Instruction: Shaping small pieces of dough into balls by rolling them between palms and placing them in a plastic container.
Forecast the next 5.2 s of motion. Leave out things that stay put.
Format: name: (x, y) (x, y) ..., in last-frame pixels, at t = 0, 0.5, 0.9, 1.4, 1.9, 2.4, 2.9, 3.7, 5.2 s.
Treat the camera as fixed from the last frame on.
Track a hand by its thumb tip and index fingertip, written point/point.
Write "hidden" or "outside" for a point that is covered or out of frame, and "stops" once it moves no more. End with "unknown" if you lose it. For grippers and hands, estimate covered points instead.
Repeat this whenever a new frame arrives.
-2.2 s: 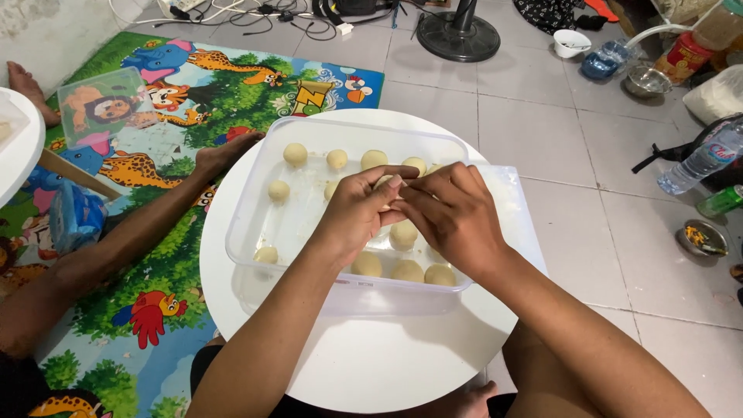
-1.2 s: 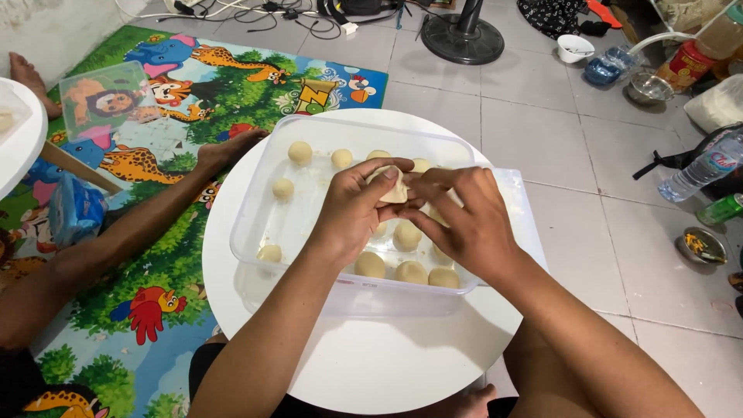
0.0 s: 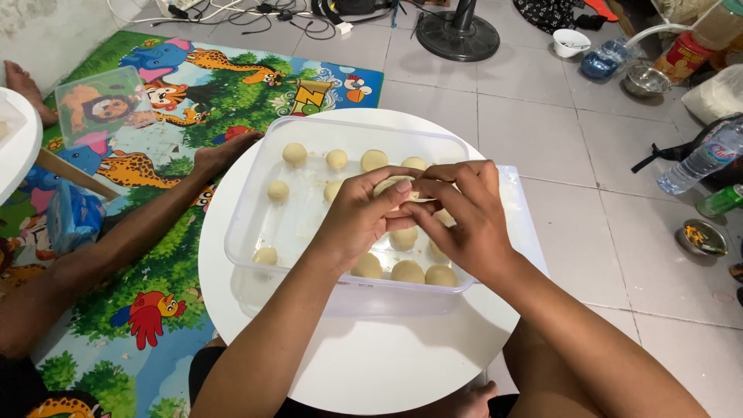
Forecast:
pale dough ball: (396, 189) (384, 193) (375, 195) (392, 204) (394, 214) (367, 195) (389, 199) (380, 207) (351, 214)
left hand: (405, 185)/(418, 176) (422, 198)/(423, 215) (376, 165)/(388, 186) (400, 172)/(413, 158) (407, 183)/(413, 159) (365, 167)/(385, 164) (370, 155)/(390, 149) (391, 176)/(411, 154) (327, 152)/(373, 139)
right hand: (405, 202)/(410, 186) (419, 202)/(421, 208) (415, 197)/(425, 174) (385, 239)/(384, 184) (448, 165)/(407, 173) (425, 184)/(411, 170) (386, 219)/(387, 181) (390, 209)/(414, 153) (342, 272)/(343, 194)

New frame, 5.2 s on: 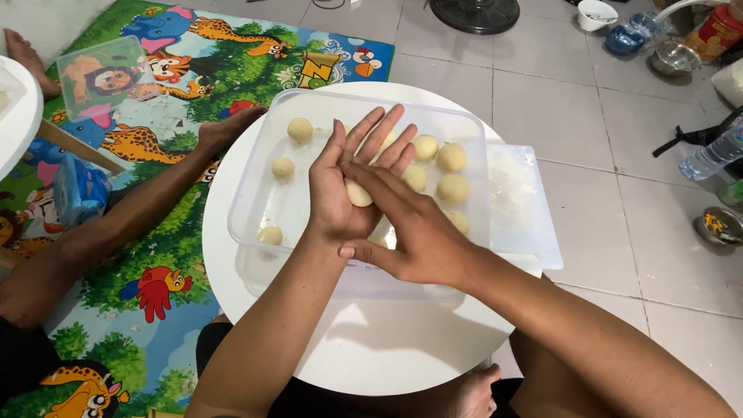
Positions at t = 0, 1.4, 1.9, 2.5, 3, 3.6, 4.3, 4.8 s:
pale dough ball: (359, 192) (376, 188) (365, 180) (364, 174) (347, 187) (362, 192) (410, 157) (412, 167)
left hand: (335, 125)/(383, 111) (366, 124)/(407, 130) (368, 128)/(399, 110) (344, 114)/(373, 89) (325, 125)/(347, 92) (337, 128)/(355, 111) (402, 143)/(423, 129) (409, 152)/(429, 133)
right hand: (349, 253)/(350, 170) (372, 205)/(366, 175) (361, 216)/(370, 177) (360, 209)/(378, 143) (356, 206)/(341, 162) (369, 202)/(355, 171) (413, 166)/(416, 147) (416, 172)/(417, 165)

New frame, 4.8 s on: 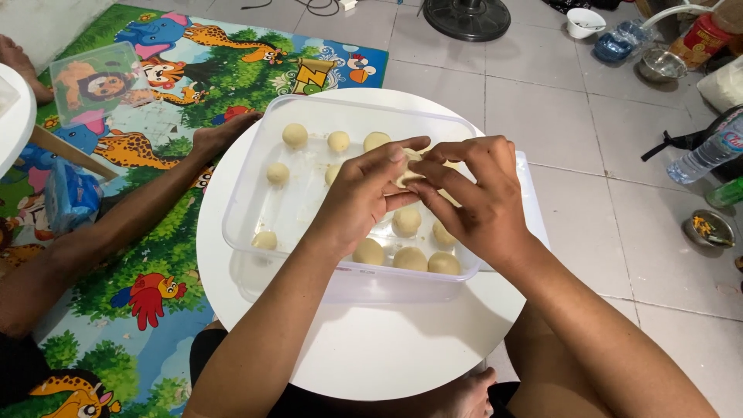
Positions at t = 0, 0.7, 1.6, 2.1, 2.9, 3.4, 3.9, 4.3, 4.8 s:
pale dough ball: (407, 171) (405, 177) (404, 168) (401, 163) (397, 173) (390, 173) (389, 181) (389, 187) (396, 164)
left hand: (404, 156)/(424, 137) (410, 158)/(425, 158) (413, 155)/(427, 158) (410, 149)/(423, 159) (409, 164)/(423, 164) (389, 149)/(405, 170) (426, 199)/(421, 214) (396, 155)/(405, 183) (396, 145)/(408, 149)
right hand: (412, 176)/(413, 169) (412, 180)/(418, 160) (434, 162)/(431, 152) (415, 166)/(407, 163) (410, 176)/(408, 173) (416, 175)/(426, 154) (419, 207)/(427, 182) (427, 175)/(434, 162) (394, 209)/(394, 151)

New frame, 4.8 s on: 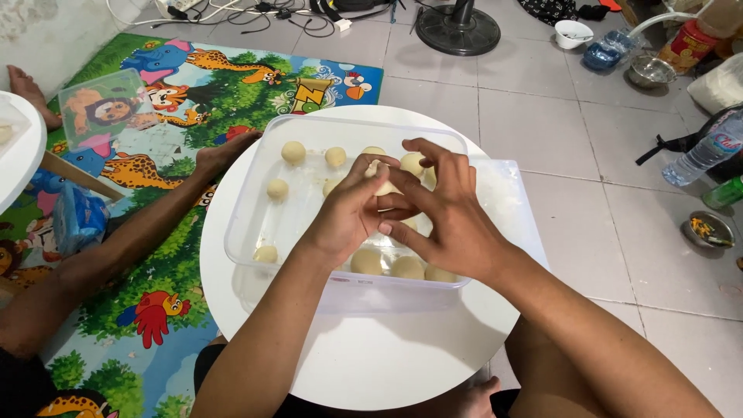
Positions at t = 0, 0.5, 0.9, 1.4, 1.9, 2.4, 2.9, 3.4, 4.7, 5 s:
pale dough ball: (382, 179) (380, 187) (373, 181) (387, 194) (391, 189) (397, 201) (372, 199) (350, 201) (335, 210) (340, 209)
left hand: (380, 161)/(394, 165) (368, 164)/(383, 179) (362, 157)/(379, 167) (394, 173)/(398, 184) (386, 169)/(408, 168) (396, 167)/(418, 170) (372, 162)/(404, 151) (333, 149)/(342, 128) (311, 156)/(350, 129) (314, 145)/(364, 137)
right hand: (382, 222)/(378, 167) (400, 206)/(387, 167) (378, 224)/(371, 169) (432, 172)/(402, 164) (385, 205)/(380, 169) (392, 200)/(389, 189) (393, 199)/(409, 153) (347, 238)/(350, 174) (323, 310)/(345, 187) (336, 286)/(350, 170)

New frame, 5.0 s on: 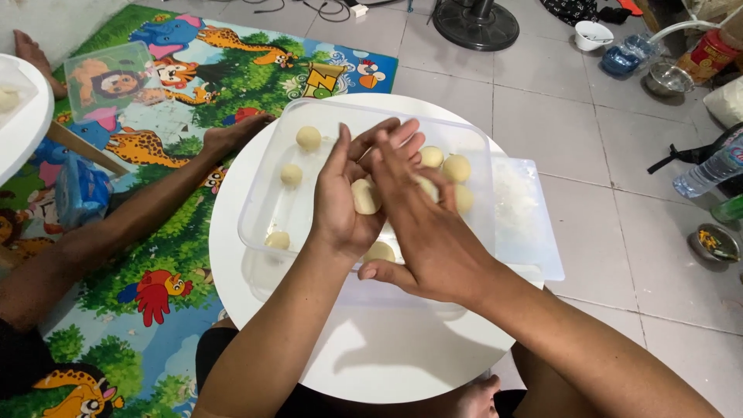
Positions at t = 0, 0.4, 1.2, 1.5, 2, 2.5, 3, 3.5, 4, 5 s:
pale dough ball: (365, 196) (358, 189) (356, 200) (372, 189) (371, 195) (364, 193) (366, 187) (379, 182) (387, 190) (420, 186)
left hand: (341, 127)/(393, 123) (355, 138)/(378, 115) (341, 128)/(365, 100) (373, 143)/(401, 113) (346, 136)/(399, 111) (354, 139)/(397, 122) (343, 133)/(386, 110) (362, 130)/(405, 124) (372, 148)/(397, 144) (426, 164)/(431, 187)
right hand: (358, 275)/(380, 156) (344, 272)/(361, 161) (356, 223)/(355, 185) (363, 210)/(385, 176) (342, 259)/(378, 149) (340, 255)/(365, 147) (377, 217)/(379, 140) (395, 204)/(383, 171) (415, 178)/(407, 161) (410, 199)/(413, 166)

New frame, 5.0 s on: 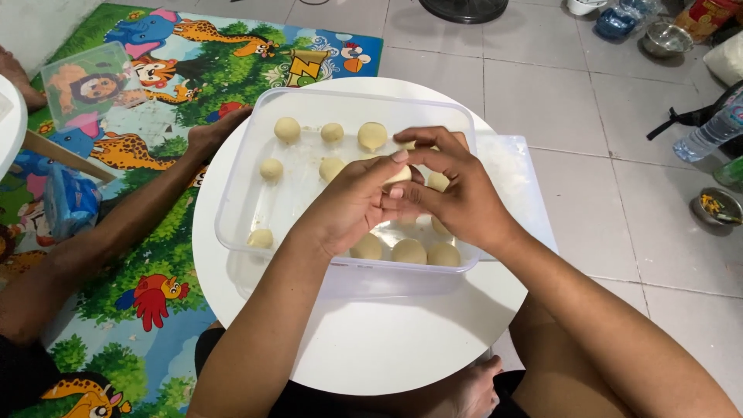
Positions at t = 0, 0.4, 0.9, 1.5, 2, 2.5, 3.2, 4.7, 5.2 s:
pale dough ball: (397, 175) (382, 168) (394, 163) (410, 160) (397, 160) (397, 167) (380, 160) (384, 188) (378, 166)
left hand: (402, 151)/(410, 175) (367, 131)/(404, 150) (382, 137)/(409, 154) (374, 141)/(376, 185) (392, 146)/(409, 163) (395, 146)/(414, 170) (371, 132)/(398, 156) (382, 140)/(433, 170) (391, 146)/(391, 164)
right hand: (388, 189)/(388, 154) (383, 185)/(381, 142) (391, 180)/(393, 139) (399, 177)/(404, 141) (391, 178)/(395, 142) (396, 179)/(403, 144) (384, 192)/(387, 141) (376, 195)/(372, 170) (377, 192)/(382, 144)

